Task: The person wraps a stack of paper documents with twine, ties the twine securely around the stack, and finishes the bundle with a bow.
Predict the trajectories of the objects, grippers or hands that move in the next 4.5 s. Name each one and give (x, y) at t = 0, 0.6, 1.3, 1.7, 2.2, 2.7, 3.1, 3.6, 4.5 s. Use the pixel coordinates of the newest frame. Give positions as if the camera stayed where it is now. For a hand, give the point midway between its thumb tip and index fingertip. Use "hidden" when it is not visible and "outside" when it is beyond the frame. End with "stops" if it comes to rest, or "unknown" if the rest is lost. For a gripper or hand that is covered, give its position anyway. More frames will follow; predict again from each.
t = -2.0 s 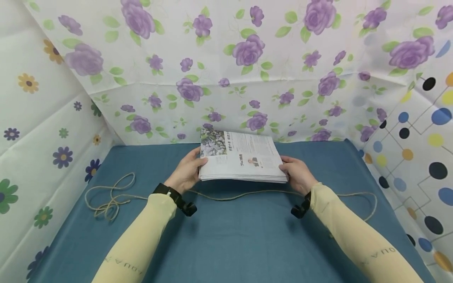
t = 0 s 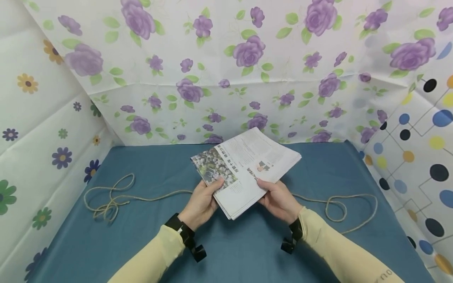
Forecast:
stack of folded newspapers: (245, 170) (246, 197) (242, 200) (242, 200) (240, 199) stops
left hand: (217, 171) (214, 195) (214, 210) (213, 212) (211, 209) (209, 206) (208, 205) (205, 199) (142, 174)
right hand: (254, 172) (257, 188) (256, 187) (255, 187) (253, 188) (251, 187) (254, 190) (258, 179) (228, 198)

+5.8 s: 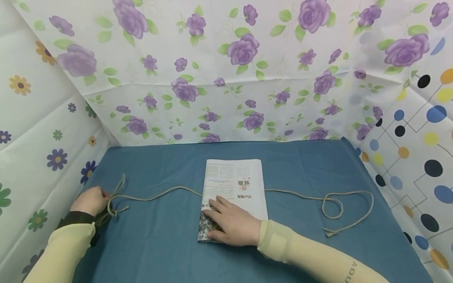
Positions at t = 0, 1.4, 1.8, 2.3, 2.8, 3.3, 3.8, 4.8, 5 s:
long beige twine: (191, 190) (212, 163) (220, 163) (219, 149) (219, 161) (239, 157) (240, 161) stops
left hand: (110, 197) (197, 157) (215, 159) (207, 164) (187, 179) (185, 170) (200, 168) (197, 164) (196, 164)
right hand: (204, 219) (228, 158) (219, 167) (228, 154) (260, 128) (313, 109) (322, 109) (308, 112) (311, 112)

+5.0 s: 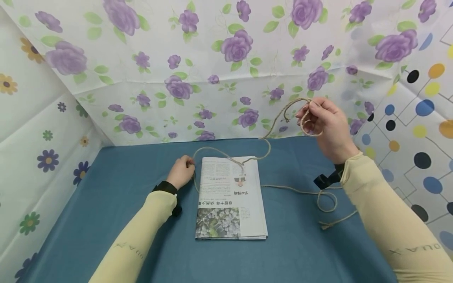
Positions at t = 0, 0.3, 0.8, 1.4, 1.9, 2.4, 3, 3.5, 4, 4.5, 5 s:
long beige twine: (236, 160) (238, 158) (240, 178) (241, 183) (242, 188) (242, 179) (242, 180) (242, 183) stops
left hand: (192, 163) (195, 164) (211, 181) (216, 183) (216, 185) (219, 189) (214, 189) (226, 189) (251, 208) (248, 208) (242, 202)
right hand: (304, 108) (330, 102) (344, 120) (299, 152) (294, 176) (312, 166) (305, 171) (320, 167) (339, 208) (345, 213) (337, 178)

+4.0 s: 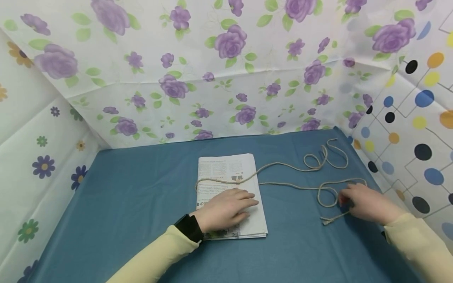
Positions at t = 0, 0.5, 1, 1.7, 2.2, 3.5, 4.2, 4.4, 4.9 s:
long beige twine: (242, 181) (241, 181) (242, 181) (238, 183) (237, 182) (232, 178) (233, 182) (232, 182) (236, 185)
left hand: (250, 206) (247, 206) (241, 201) (212, 180) (211, 179) (210, 176) (216, 190) (215, 193) (210, 188)
right hand: (340, 204) (346, 208) (336, 174) (304, 150) (270, 152) (239, 166) (241, 161) (267, 157) (294, 170)

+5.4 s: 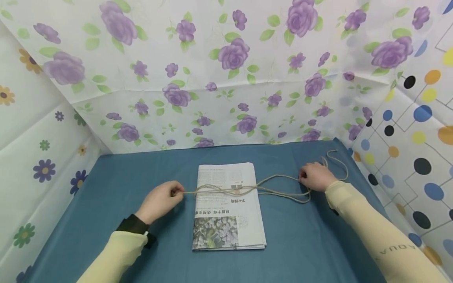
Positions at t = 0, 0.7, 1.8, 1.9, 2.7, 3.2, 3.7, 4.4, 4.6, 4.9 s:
long beige twine: (234, 191) (234, 191) (236, 195) (236, 195) (233, 198) (229, 195) (227, 195) stops
left hand: (183, 191) (140, 192) (179, 189) (190, 192) (189, 189) (151, 185) (133, 190) (196, 195) (194, 196) (187, 197)
right hand: (295, 179) (294, 181) (269, 179) (265, 180) (258, 189) (258, 190) (261, 193) (253, 194) stops

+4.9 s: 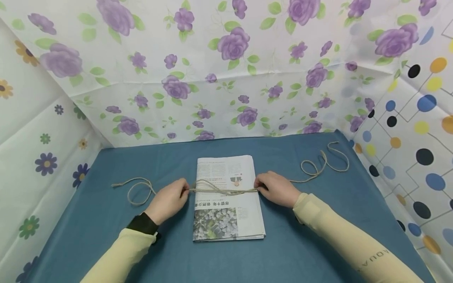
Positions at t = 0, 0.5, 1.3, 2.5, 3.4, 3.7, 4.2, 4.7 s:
stack of folded newspapers: (228, 197) (220, 198) (218, 199) (234, 194) stops
long beige twine: (227, 192) (220, 189) (219, 190) (234, 193) (233, 187) (233, 188) (237, 189) (239, 189)
left hand: (188, 190) (174, 191) (176, 191) (203, 196) (195, 189) (195, 193) (202, 209) (216, 228)
right hand: (252, 187) (252, 187) (251, 187) (257, 187) (266, 186) (265, 182) (263, 169) (256, 159)

